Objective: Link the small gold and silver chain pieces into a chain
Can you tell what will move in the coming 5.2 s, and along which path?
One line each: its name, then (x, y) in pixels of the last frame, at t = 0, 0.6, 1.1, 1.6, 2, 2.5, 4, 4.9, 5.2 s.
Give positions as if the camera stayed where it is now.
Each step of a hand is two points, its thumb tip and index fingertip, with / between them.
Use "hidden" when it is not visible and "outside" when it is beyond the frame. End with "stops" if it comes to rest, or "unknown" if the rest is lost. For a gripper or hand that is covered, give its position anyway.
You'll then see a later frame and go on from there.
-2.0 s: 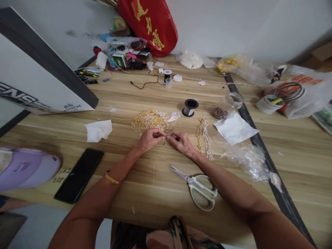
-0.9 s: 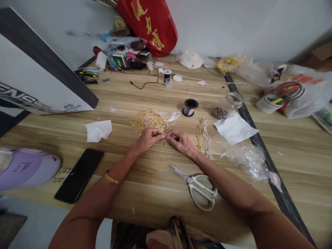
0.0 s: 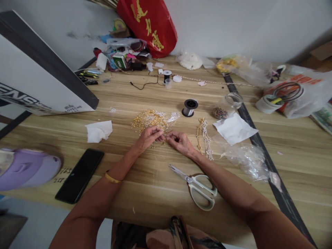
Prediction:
left hand: (165, 132)/(164, 136) (165, 132)/(163, 134) (165, 132)/(164, 134) (166, 136)/(166, 138) (164, 145)/(163, 144) (160, 147)/(161, 149) (164, 142)/(164, 144) (165, 139)/(162, 140) (164, 138)/(162, 140)

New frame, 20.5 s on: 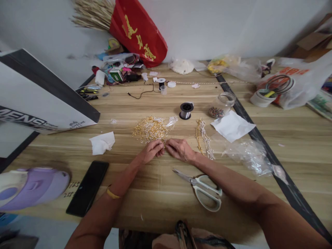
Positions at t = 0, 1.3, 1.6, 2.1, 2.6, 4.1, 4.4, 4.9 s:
left hand: (166, 146)/(164, 152) (167, 147)/(164, 146) (167, 145)/(164, 146) (163, 141)/(161, 143) (161, 139)/(159, 143) (164, 142)/(161, 145) stops

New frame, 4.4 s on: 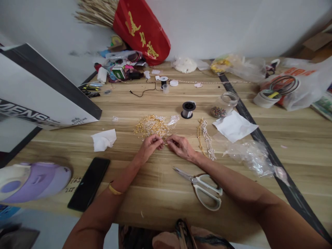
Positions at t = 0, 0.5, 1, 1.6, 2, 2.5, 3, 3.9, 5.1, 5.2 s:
left hand: (165, 141)/(163, 143) (164, 141)/(162, 142) (166, 142)/(164, 141) (166, 145)/(165, 144) (167, 149)/(166, 147) (166, 144)/(164, 144) stops

